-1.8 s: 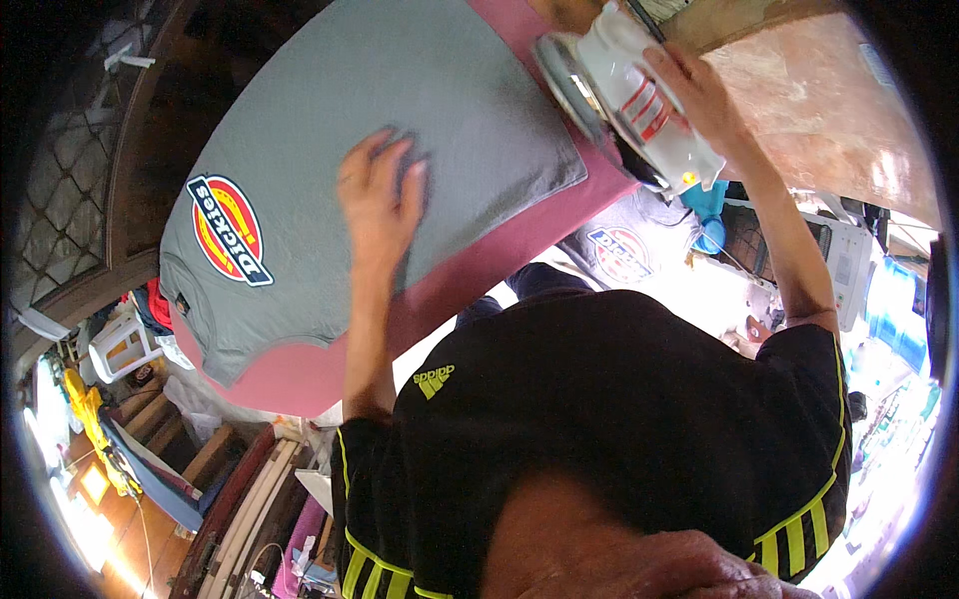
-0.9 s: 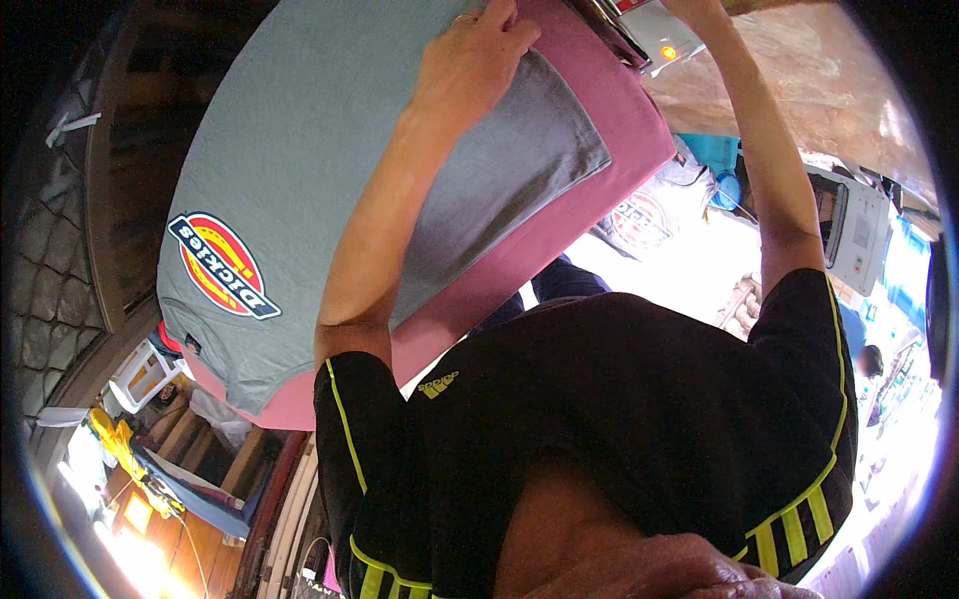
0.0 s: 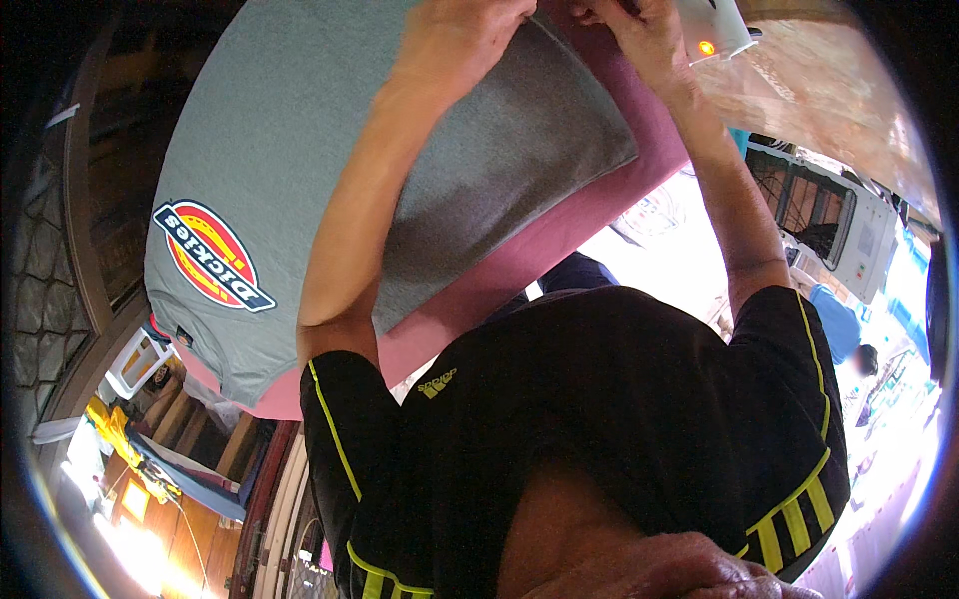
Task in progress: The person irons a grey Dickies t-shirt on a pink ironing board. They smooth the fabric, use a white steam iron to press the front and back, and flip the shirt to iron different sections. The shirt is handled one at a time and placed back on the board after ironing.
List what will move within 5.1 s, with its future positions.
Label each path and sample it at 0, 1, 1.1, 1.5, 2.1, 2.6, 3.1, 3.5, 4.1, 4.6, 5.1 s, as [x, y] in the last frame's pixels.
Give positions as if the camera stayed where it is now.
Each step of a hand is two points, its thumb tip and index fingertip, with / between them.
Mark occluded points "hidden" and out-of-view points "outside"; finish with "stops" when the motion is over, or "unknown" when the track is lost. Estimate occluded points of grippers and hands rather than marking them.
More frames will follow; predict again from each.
grey Dickies sleeveless shirt: [342, 168] [335, 181] [335, 181] [335, 181] [309, 177] [350, 231] [398, 250] [403, 237] [417, 252] [432, 247] [421, 231]
left hand: [521, 10]/[524, 7] [382, 194]/[330, 177] [390, 213]/[334, 201] [302, 309]/[267, 315] [232, 367]/[235, 368] [254, 403]/[253, 398] [325, 404]/[321, 404] [217, 344]/[214, 347] [206, 344]/[204, 342] [211, 349]/[203, 351] [292, 217]/[238, 207]
right hand: outside [590, 72]/[562, 47] [604, 73]/[574, 49] [672, 98]/[646, 56] [657, 123]/[636, 105] [727, 175]/[717, 165] [702, 219]/[698, 208] [279, 158]/[266, 134] [224, 193]/[225, 180] [223, 210]/[223, 192] [265, 85]/[251, 70]

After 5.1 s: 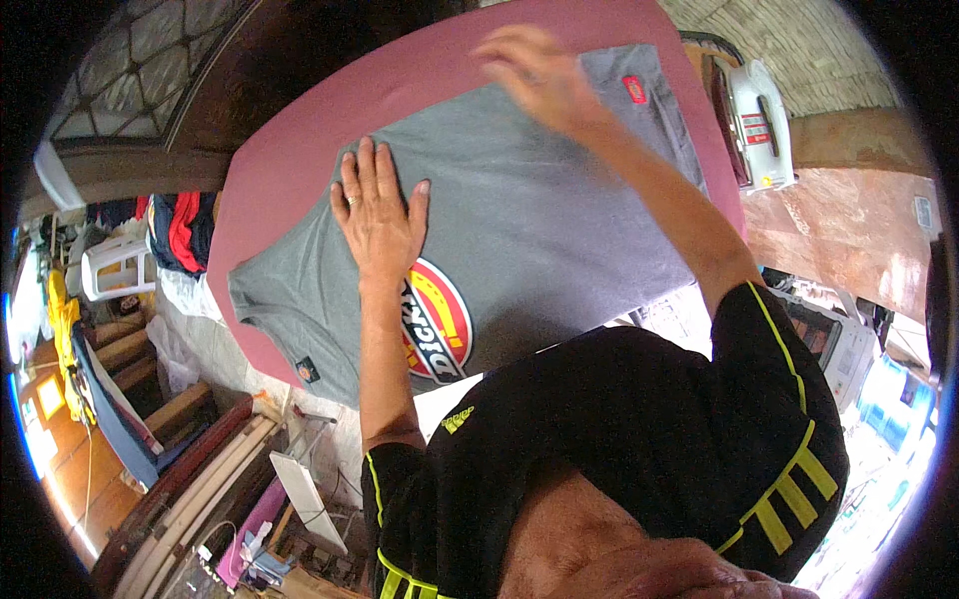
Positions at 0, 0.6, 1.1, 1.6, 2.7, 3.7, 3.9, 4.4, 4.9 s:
white steam iron: [755, 127] [755, 127] [759, 148] [759, 150] [682, 103] [675, 100] [626, 79] [490, 101] [479, 108]
left hand: [425, 183]/[382, 146] [416, 184]/[385, 144] [651, 103]/[648, 63] [623, 91]/[628, 58] [587, 55]/[590, 33] [414, 125]/[387, 120] [363, 147]/[347, 144] [341, 148]/[336, 141] [331, 142]/[329, 140]
right hand: [492, 66]/[487, 48] [633, 40]/[640, 37] [758, 81]/[765, 75] [771, 105]/[768, 113] [667, 39]/[672, 46] [663, 73]/[672, 62] [626, 67]/[630, 52] [461, 86]/[469, 59] [406, 99]/[423, 74]

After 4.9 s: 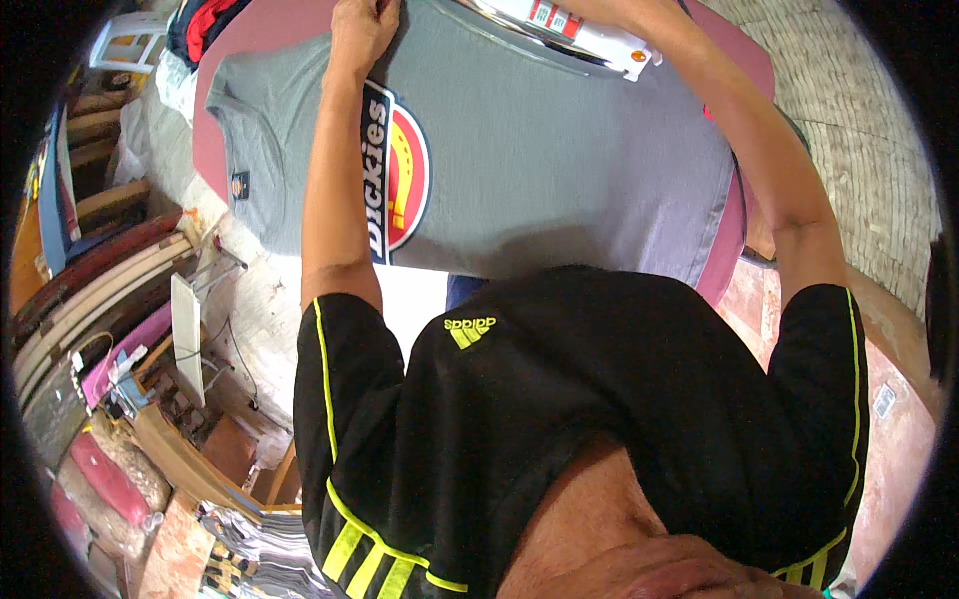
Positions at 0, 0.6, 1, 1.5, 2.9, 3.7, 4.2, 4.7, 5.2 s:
white steam iron: [557, 27] [527, 94] [526, 110] [541, 220] [713, 110] [702, 144] [705, 272] [621, 88] [527, 7]
left hand: outside [342, 83]/[297, 71] [338, 80]/[291, 72] [346, 79]/[299, 66] [602, 81]/[587, 18] [593, 83]/[583, 26] [609, 112]/[599, 47] [500, 118]/[490, 74] [240, 68]/[215, 78]
right hand: outside [472, 51]/[493, 31] [470, 69]/[499, 58] [546, 225]/[569, 198] [724, 48]/[729, 60] [753, 87]/[756, 103] [720, 269]/[729, 259] [614, 54]/[626, 43] outside

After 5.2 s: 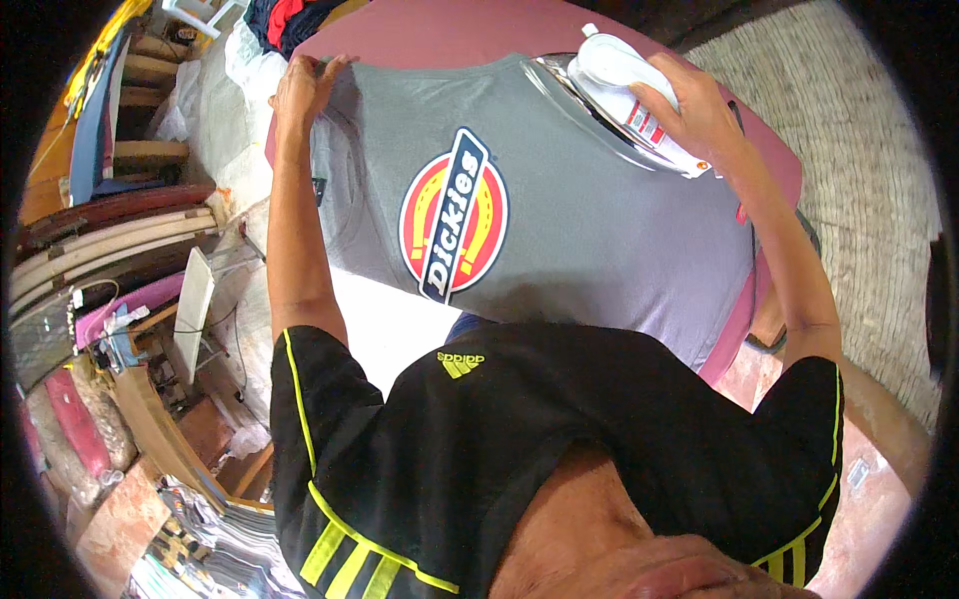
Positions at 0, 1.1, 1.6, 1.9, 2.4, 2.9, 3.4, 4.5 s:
grey Dickies sleeveless shirt: [547, 247] [560, 234] [562, 235] [565, 238] [564, 243] [556, 237] [560, 246] [569, 225]
white steam iron: [632, 105] [369, 58] [344, 63] [362, 64] [449, 52] [629, 44] [472, 57] [343, 73]
left hand: [346, 58]/[316, 57] [319, 66]/[311, 61] [314, 81]/[300, 80] [309, 79]/[298, 76] [330, 65]/[315, 72] [340, 53]/[322, 66] [325, 55]/[325, 59] [309, 90]/[297, 89]
right hand: [630, 85]/[640, 73] [363, 32]/[392, 15] [321, 34]/[352, 14] [336, 42]/[356, 18] [445, 28]/[471, 12] [659, 34]/[667, 26] [485, 57]/[499, 38] [316, 48]/[342, 24]

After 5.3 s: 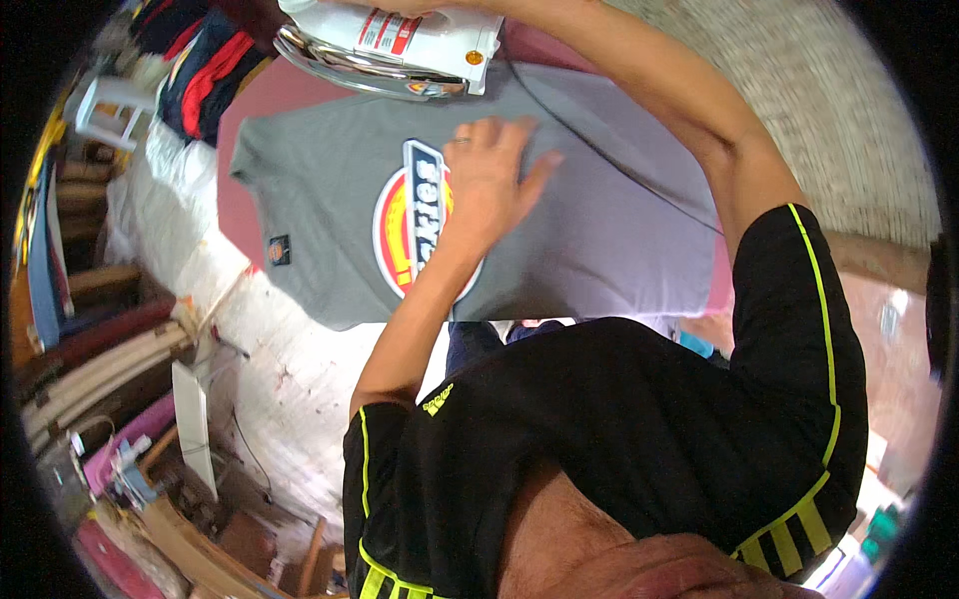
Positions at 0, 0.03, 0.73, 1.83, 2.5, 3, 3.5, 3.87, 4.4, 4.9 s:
grey Dickies sleeveless shirt: [517, 232] [517, 232] [517, 232] [517, 232] [588, 297] [658, 296] [683, 19] [555, 215] [549, 286] [542, 260]
white steam iron: [390, 40] [418, 32] [764, 207] [768, 214] stops
left hand: [550, 158]/[526, 137] [583, 161]/[561, 135] [701, 350]/[712, 339] [490, 297]/[487, 290] [403, 424]/[373, 367] [108, 218]/[124, 127] unknown
right hand: outside outside [777, 168]/[775, 169] [631, 116]/[634, 78] [810, 181]/[789, 156] unknown

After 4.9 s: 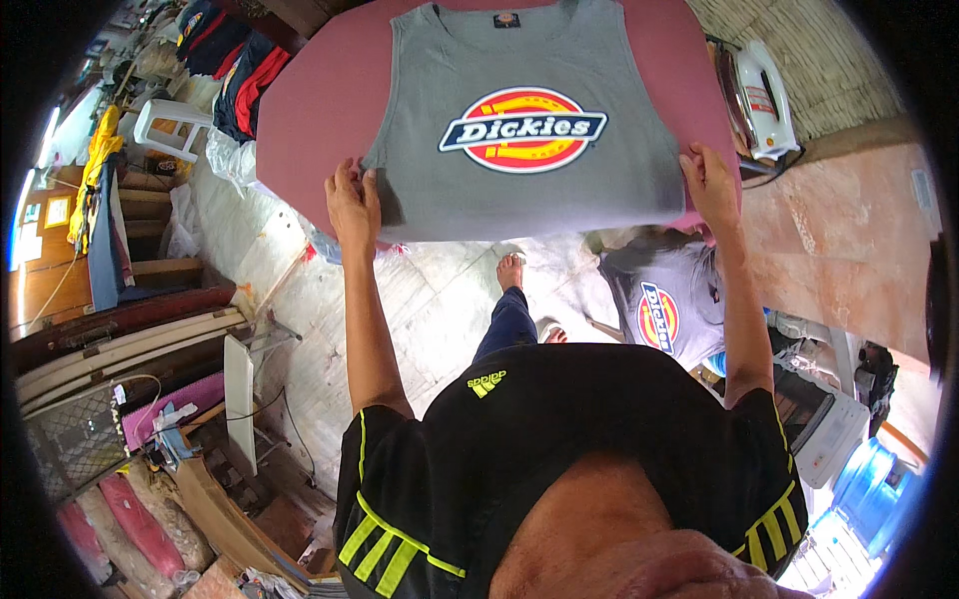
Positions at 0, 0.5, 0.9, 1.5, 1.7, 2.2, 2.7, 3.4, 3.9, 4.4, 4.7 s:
white steam iron: [758, 102] [758, 102] [758, 102] [758, 102] [758, 102] [758, 102] [749, 125] [700, 141] [640, 85] [624, 50] [637, 59]
left hand: [369, 177]/[353, 166] [389, 97]/[375, 87] [427, 22]/[419, 17] [624, 76]/[614, 42] [616, 78]/[606, 39] [641, 109]/[633, 64] [655, 158]/[655, 104] [602, 31]/[603, 0] [601, 6]/[599, 6] outside outside
right hand: [684, 164]/[691, 155] [665, 107]/[673, 95] [585, 20]/[580, 6] [609, 27]/[613, 15] [652, 120]/[656, 101] [677, 155]/[681, 150] [772, 109]/[778, 109] [720, 128]/[732, 124] [642, 61]/[665, 71] [629, 11]/[653, 18] [637, 20]/[659, 33]

